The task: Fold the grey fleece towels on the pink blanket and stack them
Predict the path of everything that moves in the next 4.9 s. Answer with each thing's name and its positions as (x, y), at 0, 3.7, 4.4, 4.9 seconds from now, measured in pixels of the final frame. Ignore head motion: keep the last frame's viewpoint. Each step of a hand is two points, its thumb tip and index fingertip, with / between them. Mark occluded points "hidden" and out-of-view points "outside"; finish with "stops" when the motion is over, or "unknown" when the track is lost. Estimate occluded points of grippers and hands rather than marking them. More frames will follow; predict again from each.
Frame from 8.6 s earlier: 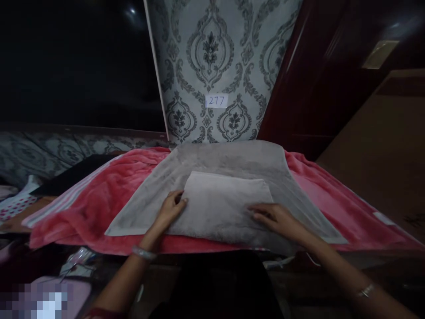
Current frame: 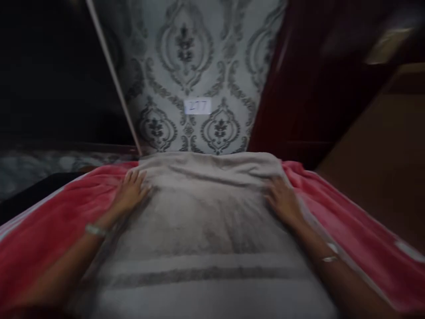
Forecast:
grey fleece towel: (209, 226) (198, 217) (204, 215) (212, 227)
right hand: (263, 200)/(261, 187) (349, 275)/(356, 263) (374, 283)/(371, 272) (280, 242)/(277, 222)

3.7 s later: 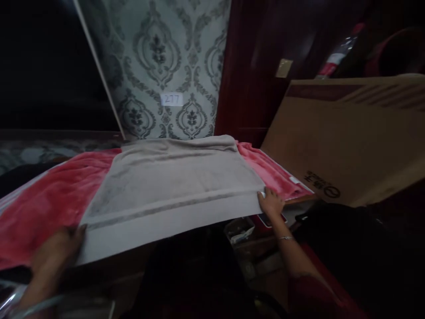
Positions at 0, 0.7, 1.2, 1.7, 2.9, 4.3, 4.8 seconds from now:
grey fleece towel: (178, 184) (183, 182) (188, 183) (184, 186) (191, 183) (179, 181) (183, 180)
right hand: (261, 193)/(266, 189) (271, 194)/(272, 192) (229, 185)/(229, 176) (197, 177)/(194, 170) (181, 176)/(179, 169) (188, 163)/(185, 159) (201, 150)/(198, 146)

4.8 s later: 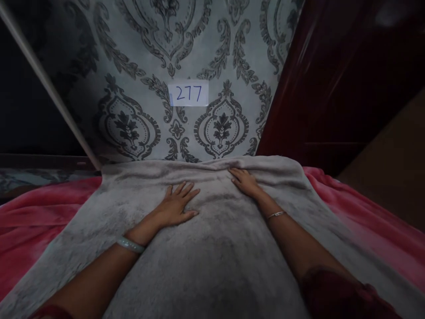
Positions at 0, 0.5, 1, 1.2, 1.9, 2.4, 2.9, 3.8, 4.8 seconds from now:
grey fleece towel: (203, 244) (206, 244) (212, 229) (211, 225) (212, 227) (210, 238) (207, 233) outside outside
left hand: (195, 214)/(199, 192) (199, 216)/(204, 194) (193, 201)/(190, 185) (192, 201)/(190, 185) (192, 199)/(188, 184) (188, 200)/(189, 186) (202, 216)/(206, 196) (250, 270)/(239, 234) (136, 312)/(139, 260)
right hand: (233, 179)/(229, 170) (223, 184)/(218, 174) (257, 165)/(253, 161) (282, 162)/(293, 159) (284, 164)/(283, 159) (237, 182)/(230, 175) (205, 204)/(200, 188) (269, 254)/(264, 229) unknown

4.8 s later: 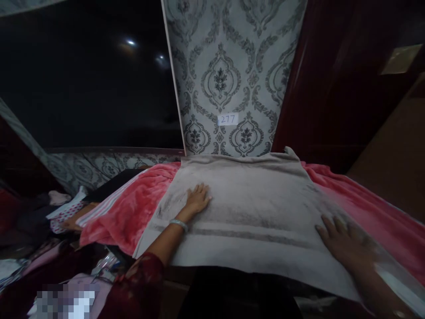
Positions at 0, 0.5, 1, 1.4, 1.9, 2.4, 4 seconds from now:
left hand: (210, 197)/(207, 187) (196, 177)/(194, 171) (196, 178)/(193, 173) (230, 219)/(229, 203) (254, 239)/(251, 219) (246, 242)/(247, 223) (256, 194)/(255, 185)

